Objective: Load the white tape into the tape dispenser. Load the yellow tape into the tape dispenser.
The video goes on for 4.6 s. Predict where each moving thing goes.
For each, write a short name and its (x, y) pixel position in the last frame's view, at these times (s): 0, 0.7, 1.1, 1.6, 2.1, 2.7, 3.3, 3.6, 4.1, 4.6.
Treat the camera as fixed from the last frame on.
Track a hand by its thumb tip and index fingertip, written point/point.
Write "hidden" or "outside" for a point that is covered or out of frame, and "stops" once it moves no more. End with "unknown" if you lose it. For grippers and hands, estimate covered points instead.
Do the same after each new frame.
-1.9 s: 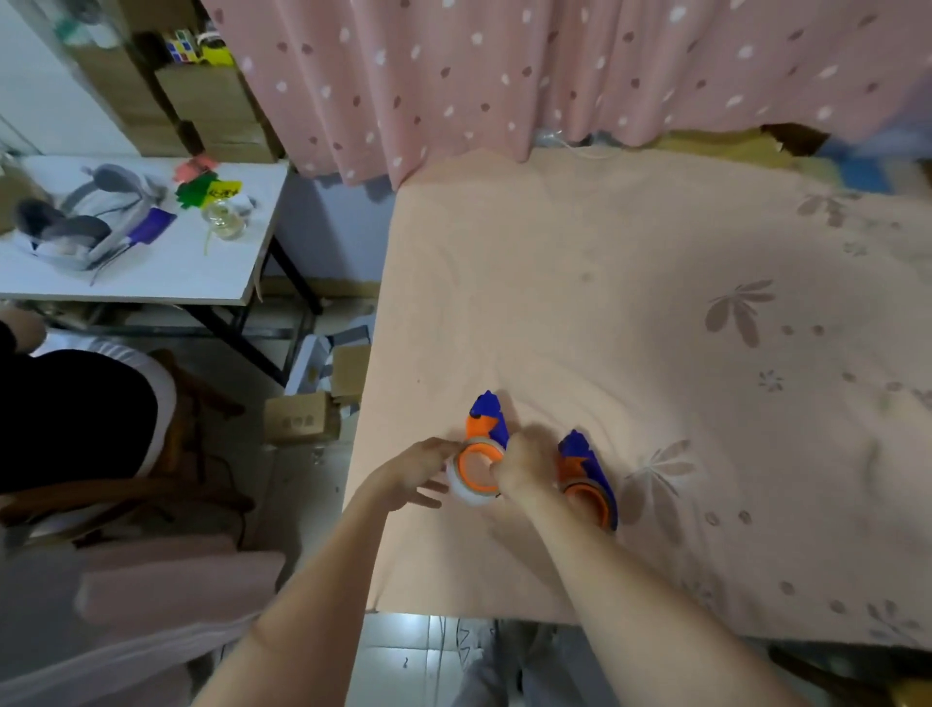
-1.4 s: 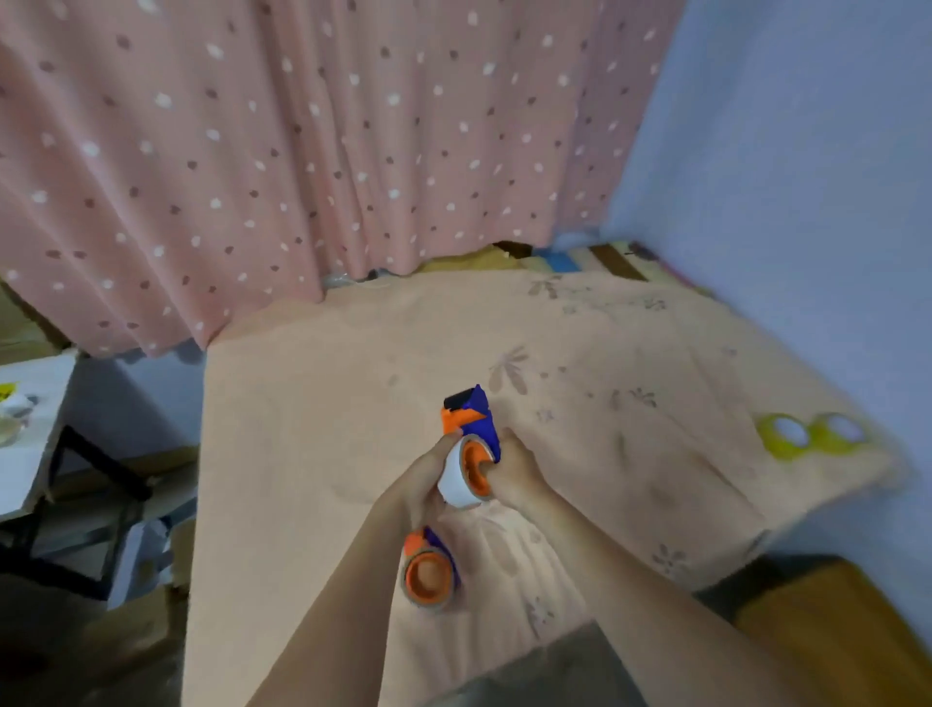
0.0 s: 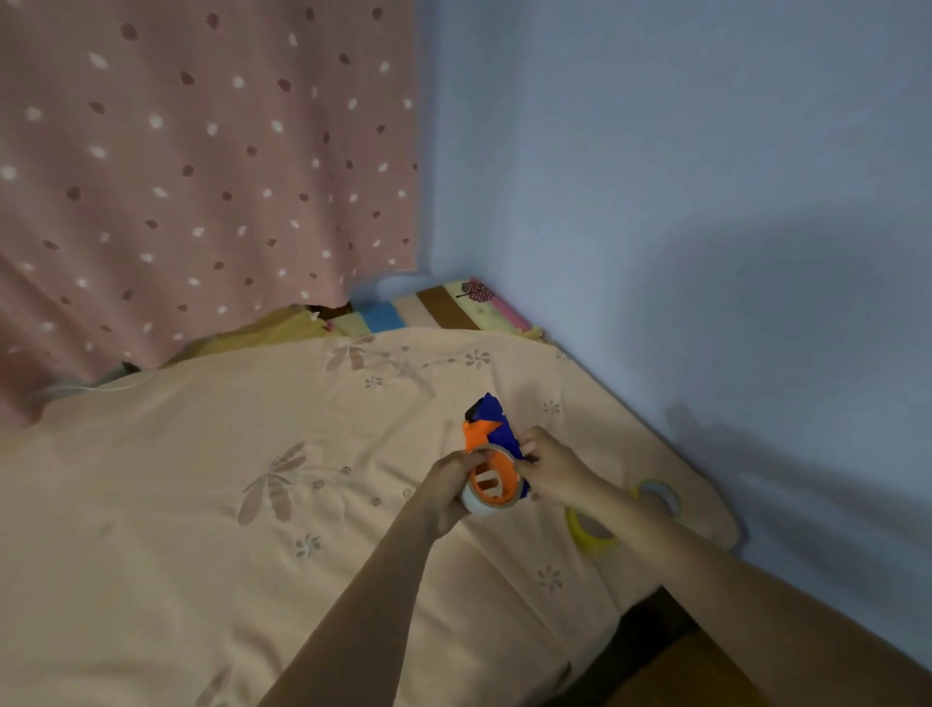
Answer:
blue and orange tape dispenser: (492, 442) (554, 423) (563, 407) (558, 423) (514, 432) (469, 432) (475, 439) (470, 442) (473, 414) (454, 411)
white tape roll: (492, 481) (548, 459) (558, 446) (569, 455) (577, 435) (536, 460) (545, 460) stops
yellow tape roll: (590, 529) (590, 529) (590, 529) (590, 529) (590, 529) (590, 529) (585, 517) (582, 503) (505, 440) (453, 451)
left hand: (487, 458)/(488, 458) (556, 433)/(554, 437) (560, 406)/(568, 420) (556, 423)/(564, 432) (515, 427)/(507, 428) (471, 431)/(462, 430) (478, 435)/(470, 437) (472, 439)/(470, 444) (467, 408)/(478, 410) (480, 438)/(463, 415)
right hand: (505, 458)/(514, 446) (572, 432)/(570, 437) (559, 436)/(550, 410) (567, 450)/(559, 422) (571, 435)/(580, 416) (534, 474)/(537, 437) (575, 525)/(588, 490) (564, 501)/(591, 478) (512, 439)/(505, 402) (464, 454)/(450, 413)

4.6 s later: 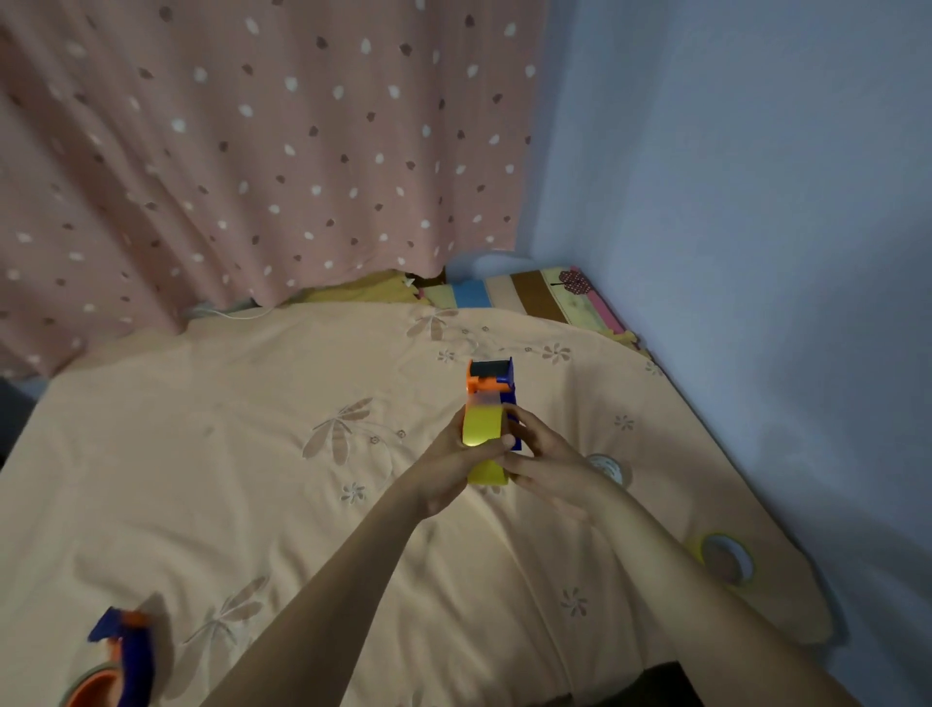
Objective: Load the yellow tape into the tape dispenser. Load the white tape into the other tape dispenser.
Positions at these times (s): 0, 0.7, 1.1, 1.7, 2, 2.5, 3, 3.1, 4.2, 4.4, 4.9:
blue and orange tape dispenser: (492, 404) (432, 402) (388, 427) (256, 485) (152, 548) (27, 624) outside outside outside stops
blue and orange tape dispenser: (122, 660) (122, 660) (122, 660) (122, 660) (122, 660) (122, 660) (122, 660) (122, 660) (122, 624) (119, 590) (274, 511)
white tape roll with green core: (93, 691) (93, 691) (93, 691) (93, 691) (93, 691) (93, 691) (93, 691) (93, 691) (74, 674) (53, 651) (217, 585)
yellow tape roll: (485, 443) (416, 443) (369, 473) (197, 549) (22, 639) outside outside outside outside outside hidden
left hand: (511, 437)/(504, 410) (429, 439)/(438, 417) (388, 455)/(392, 440) (214, 515)/(233, 518) (84, 589)/(111, 596) outside outside outside outside (22, 616)/(59, 635) (227, 559)/(259, 546)
right hand: (489, 450)/(489, 405) (440, 427)/(447, 437) (400, 461)/(403, 474) (260, 524)/(276, 520) (142, 591)/(164, 587) (12, 669)/(43, 655) outside outside (30, 697)/(130, 643) (26, 652)/(107, 606) (203, 570)/(260, 533)

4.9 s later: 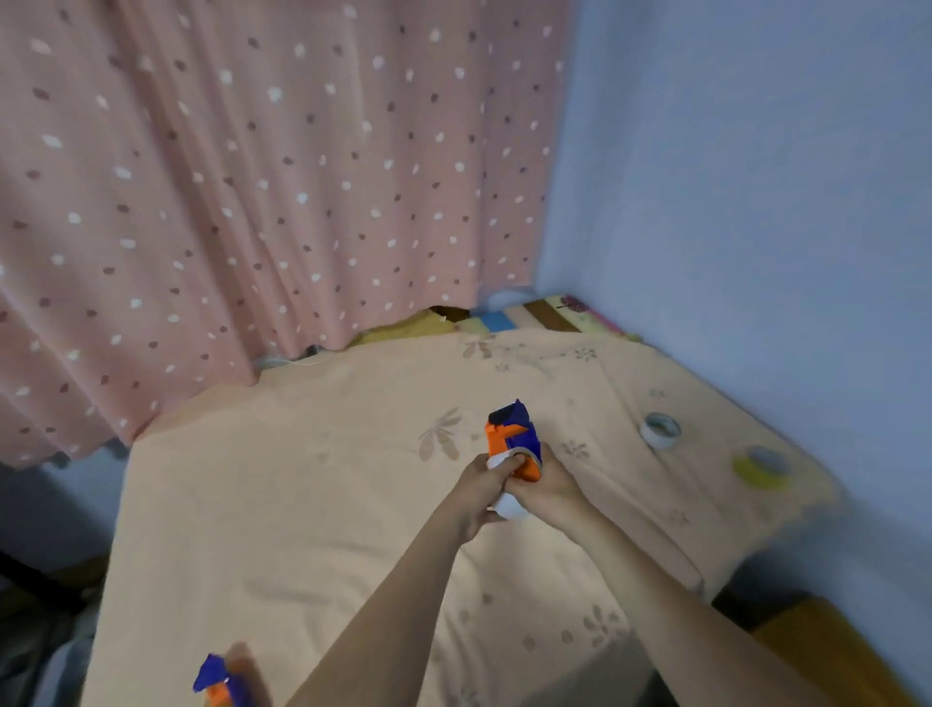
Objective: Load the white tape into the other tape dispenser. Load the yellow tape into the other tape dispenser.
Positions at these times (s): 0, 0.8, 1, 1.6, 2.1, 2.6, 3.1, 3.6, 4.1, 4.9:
blue and orange tape dispenser: (514, 440) (599, 397) (621, 395) (701, 389) (709, 375) (719, 390) (669, 392) (652, 390) (669, 389) (667, 366)
white tape roll with green core: (511, 483) (600, 424) (624, 421) (708, 414) (711, 400) (734, 408) (714, 397) (695, 420) stops
yellow tape roll: (762, 466) (762, 466) (762, 466) (762, 466) (762, 466) (762, 466) (762, 466) (762, 466) (757, 464) (701, 383)
left hand: (521, 458)/(519, 460) (601, 407)/(595, 411) (625, 403)/(616, 410) (710, 387)/(698, 401) (711, 374)/(712, 386) (716, 380)/(724, 393) (659, 376)/(656, 391) (644, 375)/(642, 385) (662, 374)/(656, 387) (663, 358)/(656, 360)
right hand: (498, 475)/(511, 455) (599, 416)/(598, 403) (640, 416)/(633, 407) (728, 405)/(722, 393) (718, 377)/(715, 368) (743, 411)/(725, 380) (713, 402)/(717, 382) (699, 430)/(693, 400) (758, 479)/(752, 445) (707, 376)/(690, 372)

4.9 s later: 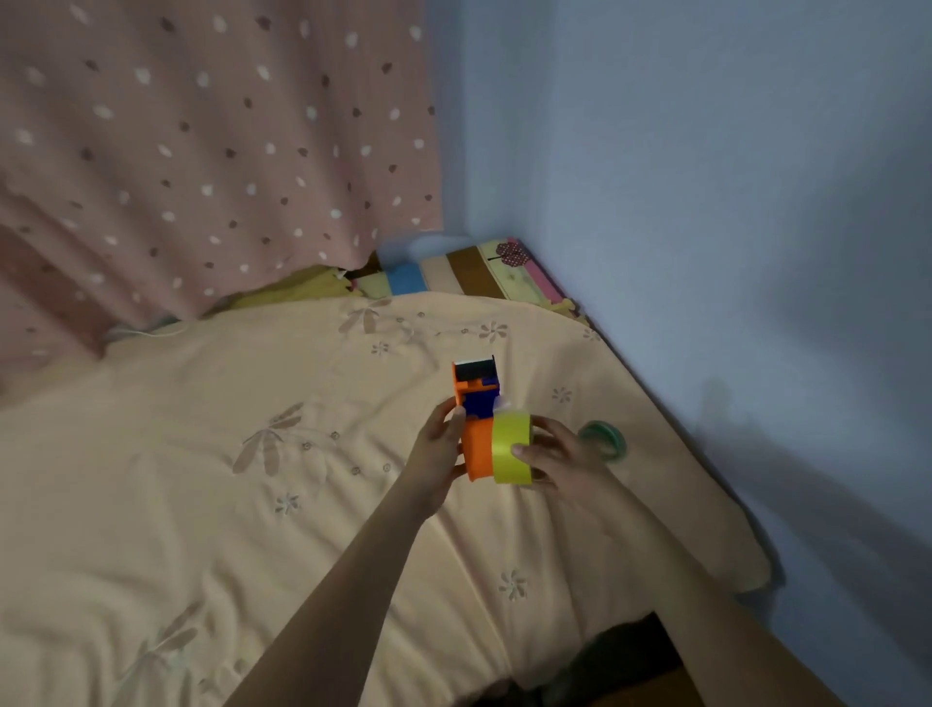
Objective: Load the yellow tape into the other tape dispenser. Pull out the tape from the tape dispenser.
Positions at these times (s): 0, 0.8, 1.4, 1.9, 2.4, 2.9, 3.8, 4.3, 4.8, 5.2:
blue and orange tape dispenser: (478, 411) (305, 470) (213, 503) (207, 548) (136, 616) outside outside outside outside outside
yellow tape roll: (511, 448) (328, 509) (176, 559) (161, 608) (99, 685) outside outside outside outside outside
left hand: (461, 404)/(470, 396) (342, 536)/(324, 454) (192, 584)/(208, 513) (175, 607)/(187, 566) (95, 668)/(126, 677) outside outside outside outside outside
right hand: (510, 444)/(519, 417) (327, 505)/(349, 462) (245, 524)/(272, 497) (222, 587)/(219, 576) (149, 644)/(158, 652) outside outside outside outside outside

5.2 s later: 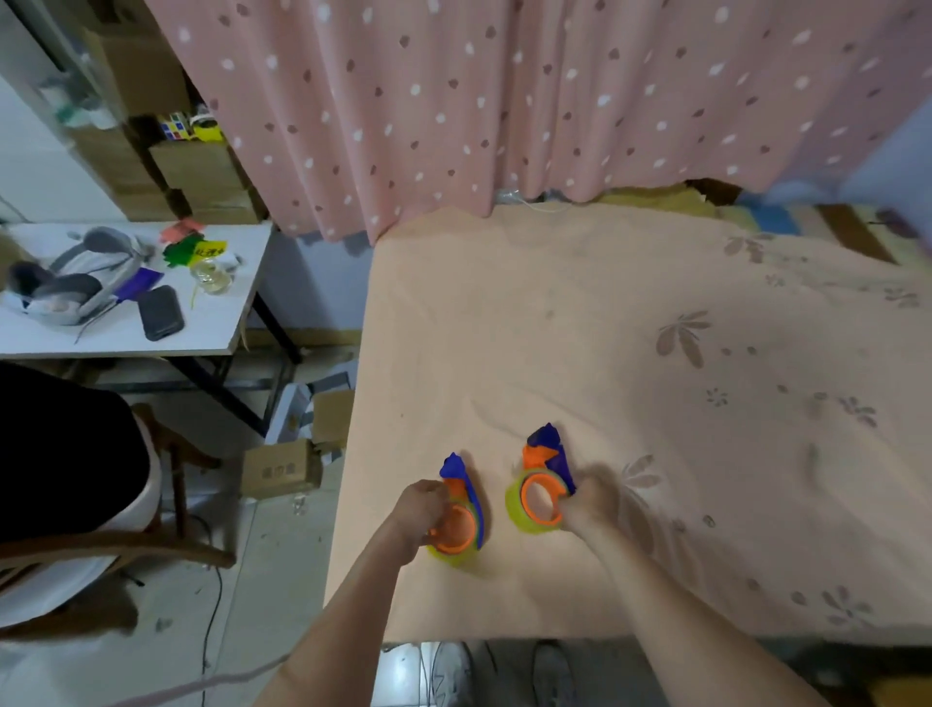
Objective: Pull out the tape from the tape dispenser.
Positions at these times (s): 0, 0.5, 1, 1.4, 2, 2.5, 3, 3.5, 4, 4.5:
blue and orange tape dispenser: (546, 471) (584, 380) (584, 351) (578, 347) (570, 333) (573, 330) (584, 322) (582, 315) (589, 304) (589, 312)
yellow tape roll: (537, 500) (579, 420) (590, 398) (583, 397) (573, 384) (582, 380) (584, 368) (584, 360) (583, 356) (589, 364)
left hand: (446, 493)/(453, 493) (607, 413)/(587, 393) (624, 409)/(572, 347) (614, 414)/(579, 338) (600, 382)/(569, 333) (608, 370)/(569, 323) (610, 332)/(587, 325) (613, 370)/(579, 319) (614, 334)/(579, 306) (617, 370)/(585, 317)
right hand: (565, 494)/(576, 496) (588, 418)/(572, 415) (603, 365)/(589, 349) (592, 384)/(576, 356) (592, 343)/(582, 319) (578, 339)/(581, 343) (583, 316)/(581, 322) (598, 281)/(602, 290) (621, 253)/(616, 263) (638, 241)/(640, 259)

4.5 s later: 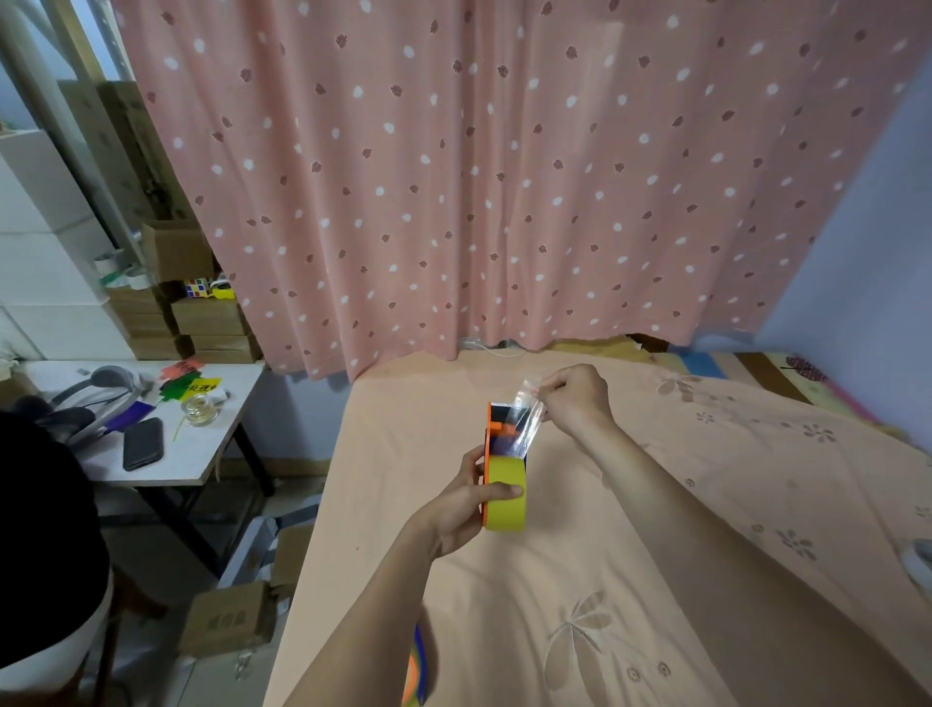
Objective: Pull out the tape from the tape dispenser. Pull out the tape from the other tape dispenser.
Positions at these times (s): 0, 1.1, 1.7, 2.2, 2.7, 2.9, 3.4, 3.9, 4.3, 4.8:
blue and orange tape dispenser: (504, 448) (502, 467) (508, 477) (508, 479) (507, 476) (498, 474) (483, 446) (493, 443) (500, 480) (501, 605)
yellow tape roll: (505, 493) (493, 513) (498, 525) (498, 525) (492, 522) (482, 519) (473, 483) (485, 476) (498, 516) (502, 636)
left hand: (523, 498)/(505, 451) (506, 528)/(501, 467) (507, 543)/(508, 482) (509, 552)/(508, 481) (501, 541)/(516, 498) (483, 537)/(506, 503) (466, 488)/(489, 455) (484, 469)/(509, 452) (511, 508)/(520, 501) (504, 622)/(494, 634)
right hand: (539, 391)/(539, 405) (507, 387)/(510, 397) (538, 390)/(529, 395) (539, 386)/(527, 395) (544, 394)/(522, 386) (531, 408)/(515, 407) (513, 424)/(507, 425) (508, 440)/(498, 448) (511, 507)/(495, 497) (499, 636)/(496, 629)

